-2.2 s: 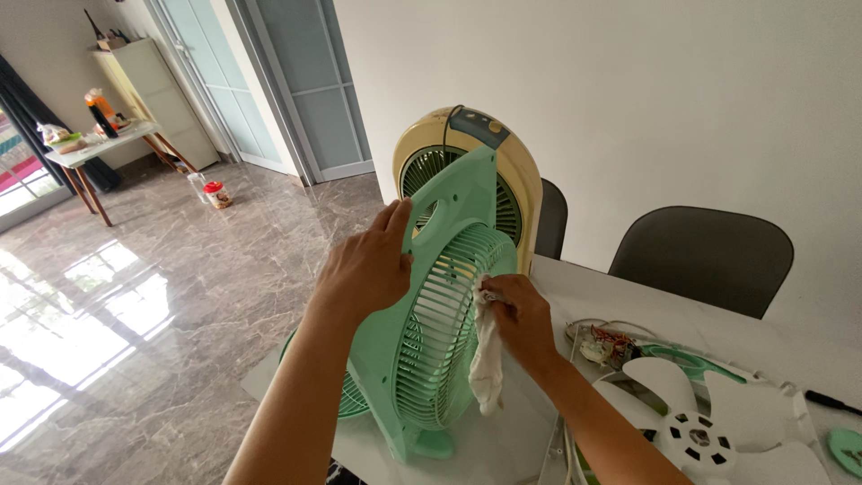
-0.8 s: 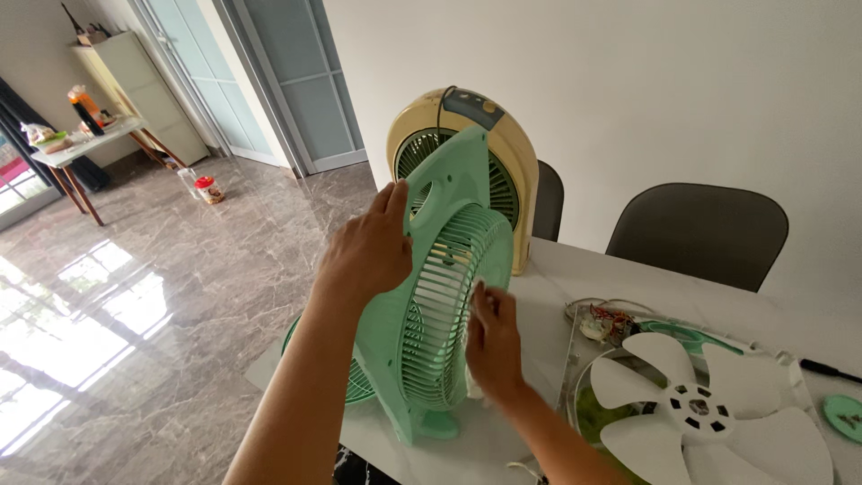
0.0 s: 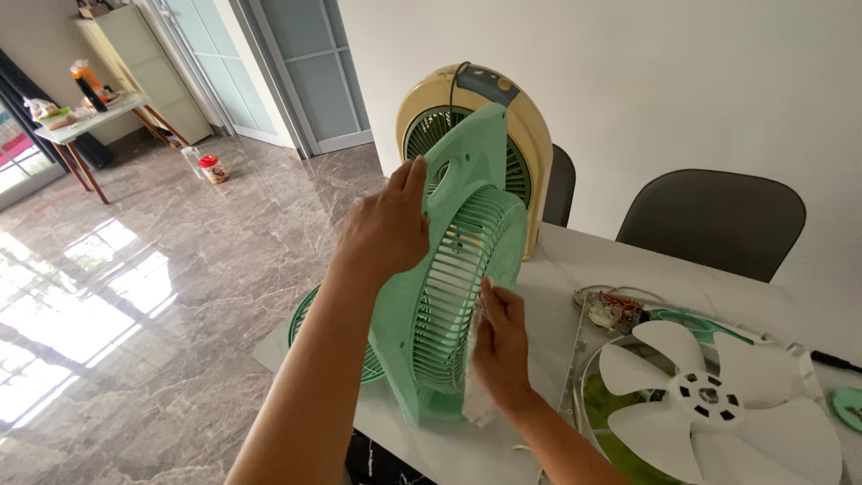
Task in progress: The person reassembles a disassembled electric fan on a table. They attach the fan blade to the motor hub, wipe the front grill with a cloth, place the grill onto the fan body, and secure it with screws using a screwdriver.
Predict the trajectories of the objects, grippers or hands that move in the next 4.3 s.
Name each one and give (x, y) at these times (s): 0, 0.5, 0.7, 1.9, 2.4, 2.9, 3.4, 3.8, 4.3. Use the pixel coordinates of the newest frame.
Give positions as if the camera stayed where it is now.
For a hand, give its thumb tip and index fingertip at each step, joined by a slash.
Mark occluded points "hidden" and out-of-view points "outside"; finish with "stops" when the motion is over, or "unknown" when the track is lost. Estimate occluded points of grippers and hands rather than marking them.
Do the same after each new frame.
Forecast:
mint green fan housing with grill: (443, 269) (442, 265) (442, 264) (446, 274) (450, 256) (440, 271) (426, 257) (426, 246) (418, 247)
white cleaning cloth: (475, 370) (482, 331) (489, 320) (512, 281) (491, 298) (504, 329) (421, 307) (396, 266) (396, 289)
left hand: (419, 222)/(414, 158) (415, 221)/(409, 157) (413, 219)/(408, 156) (417, 225)/(411, 166) (419, 212)/(409, 153) (361, 201)/(348, 160) (360, 333)/(376, 315) (373, 336)/(391, 313) (360, 336)/(385, 308)
right hand: (483, 326)/(483, 288) (490, 290)/(497, 262) (487, 321)/(495, 295) (513, 261)/(512, 254) (499, 317)/(494, 297) (513, 337)/(507, 322) (379, 356)/(384, 325) (398, 301)/(394, 266) (368, 322)/(397, 279)

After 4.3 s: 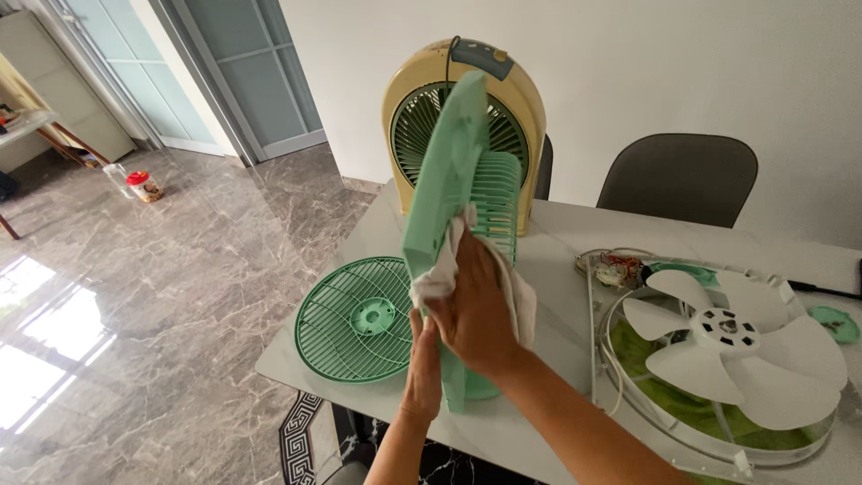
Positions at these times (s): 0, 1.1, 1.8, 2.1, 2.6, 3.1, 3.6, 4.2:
mint green fan housing with grill: (454, 229) (561, 231) (464, 262) (484, 271) (496, 278) (504, 281) (520, 286) (498, 298)
white cleaning cloth: (458, 269) (731, 208) (682, 126) (664, 131) (625, 156) (637, 172) (519, 308) (437, 331)
left hand: (424, 322)/(432, 293) (616, 311)/(596, 277) (262, 269)/(292, 243) (315, 307)/(344, 294) (371, 323)/(388, 315) (374, 331)/(388, 325) (369, 344)/(366, 309) (352, 332)/(355, 300)
right hand: (433, 306)/(458, 259) (672, 212)/(739, 170) (647, 136)/(651, 120) (630, 142)/(635, 123) (603, 156)/(605, 135) (622, 180)/(632, 162) (544, 296)/(542, 268) (433, 395)/(405, 372)

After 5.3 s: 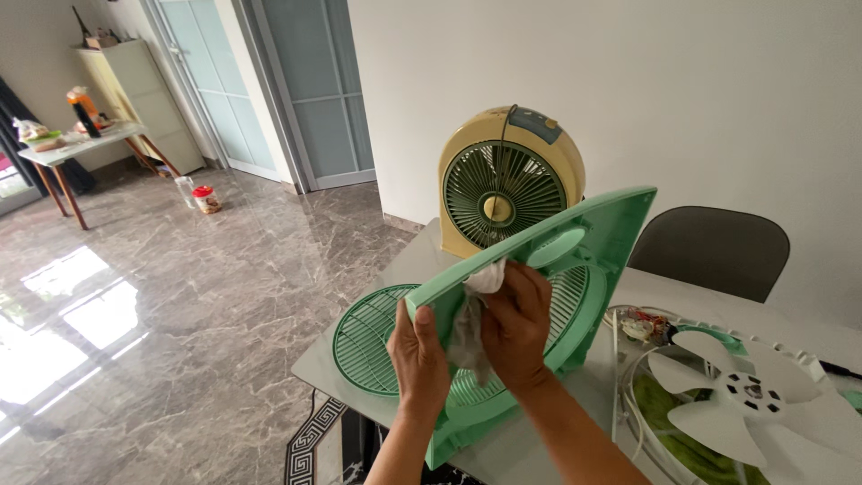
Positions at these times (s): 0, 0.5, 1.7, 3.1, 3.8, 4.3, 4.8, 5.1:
mint green fan housing with grill: (539, 321) (517, 319) (511, 321) (511, 312) (512, 313) (511, 306) stops
white cleaning cloth: (474, 313) (482, 313) (550, 288) (582, 257) (574, 284) (580, 325) stops
left hand: (421, 306)/(433, 308) (419, 307)/(434, 312) (568, 214)/(552, 180) (554, 226)/(544, 226) (555, 226)/(545, 224) (552, 223)/(539, 224) (555, 218)/(540, 221) (556, 220)/(544, 215)
right hand: (488, 298)/(475, 280) (526, 264)/(522, 255) (569, 277)/(570, 251) (578, 277)/(573, 262) (589, 274)/(588, 274) (591, 308)/(601, 295) (584, 306)/(592, 301) (589, 300)/(592, 292)

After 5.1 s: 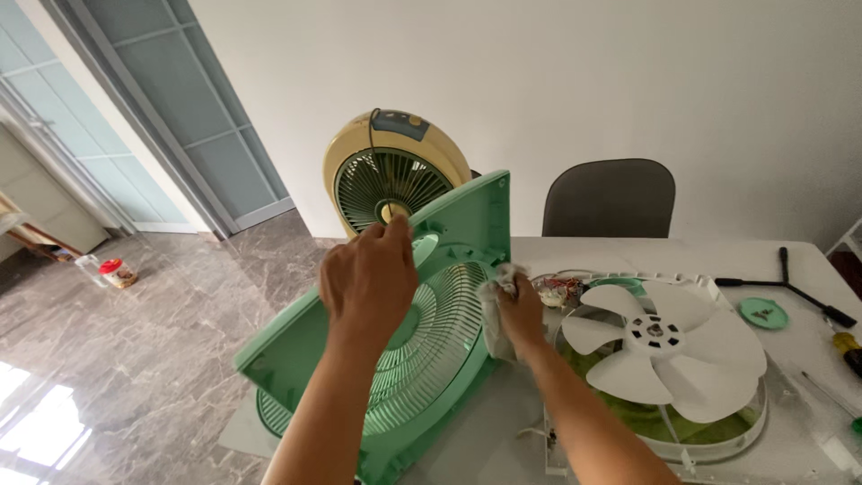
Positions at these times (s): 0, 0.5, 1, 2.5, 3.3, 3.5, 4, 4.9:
mint green fan housing with grill: (399, 327) (402, 334) (406, 312) (416, 303) (420, 297) (420, 300) (420, 299) (427, 297)
white cleaning cloth: (496, 310) (503, 319) (499, 327) (445, 356) (428, 381) (416, 442) (414, 450) (380, 384)
left hand: (406, 230)/(398, 226) (409, 232)/(397, 209) (440, 408)/(447, 387) (377, 433)/(352, 421) (380, 436)/(357, 420) (381, 435)/(355, 418) (387, 442)/(361, 422) (387, 434)/(359, 416)
right hand: (498, 281)/(501, 271) (506, 304)/(507, 298) (503, 314)/(507, 309) (444, 374)/(435, 353) (444, 388)/(433, 371) (410, 416)/(403, 411) (397, 425)/(390, 424) (386, 328)/(365, 321)

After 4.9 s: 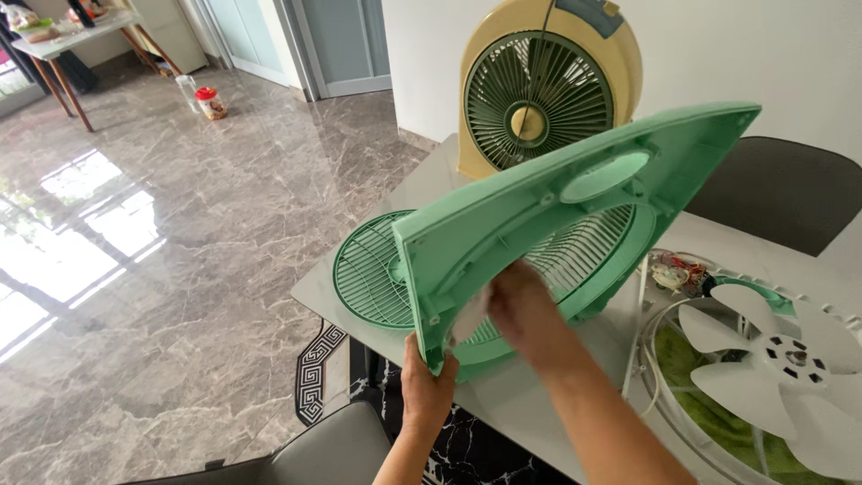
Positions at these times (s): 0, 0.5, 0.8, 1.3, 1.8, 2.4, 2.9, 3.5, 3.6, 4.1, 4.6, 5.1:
mint green fan housing with grill: (541, 245) (532, 252) (531, 246) (536, 248) (530, 250) (526, 243) (540, 244) (534, 248) (530, 240) (529, 232) (536, 239) (542, 238)
white cleaning cloth: (473, 310) (565, 238) (561, 252) (556, 272) (524, 260) (518, 261) (573, 231) (502, 294) (500, 277) (490, 284) (488, 319) (510, 342)
right hand: (500, 258)/(479, 243) (609, 193)/(610, 185) (562, 213)/(584, 180) (543, 294)/(537, 281) (546, 220)/(567, 200) (516, 212)/(548, 183) (546, 218)/(570, 201) (515, 265)/(521, 252) (508, 262)/(518, 248) (480, 300)/(485, 292) (477, 355)/(461, 339) (506, 377)/(501, 369)

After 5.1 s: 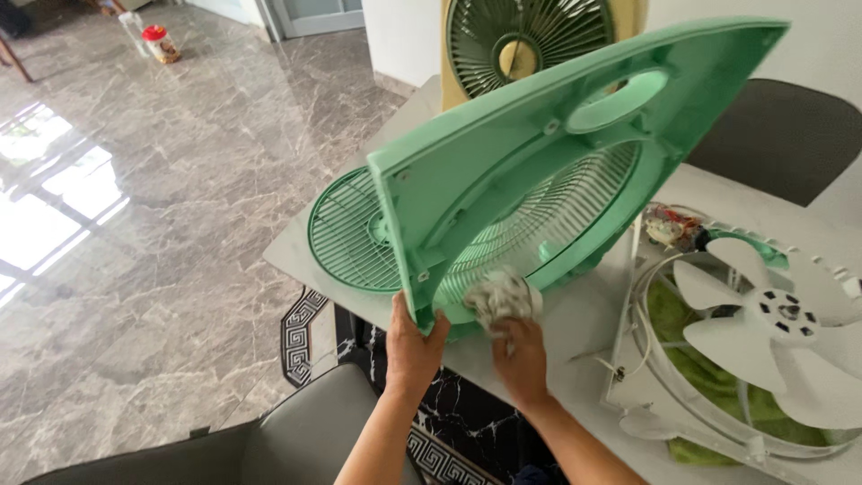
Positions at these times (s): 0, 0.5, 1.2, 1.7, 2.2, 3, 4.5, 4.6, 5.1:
mint green fan housing with grill: (539, 189) (541, 183) (542, 179) (538, 187) (535, 188) (533, 186) (548, 206) (554, 202) (599, 186)
white cleaning cloth: (502, 299) (514, 328) (521, 322) (588, 292) (587, 287) (585, 294) (571, 383) stops
left hand: (442, 309)/(418, 285) (441, 308)/(414, 281) (441, 305)/(416, 278) (438, 308)/(417, 285) (437, 308)/(416, 284) (438, 308)/(417, 285) (430, 342)/(416, 296) (432, 343)/(420, 294) (394, 299)/(401, 272)
right hand: (498, 334)/(493, 326) (470, 350)/(455, 340) (501, 343)/(487, 338) (550, 302)/(555, 275) (555, 313)/(545, 286) (552, 313)/(546, 288) (411, 306)/(438, 287) (417, 302)/(438, 285) (544, 190)/(554, 185)

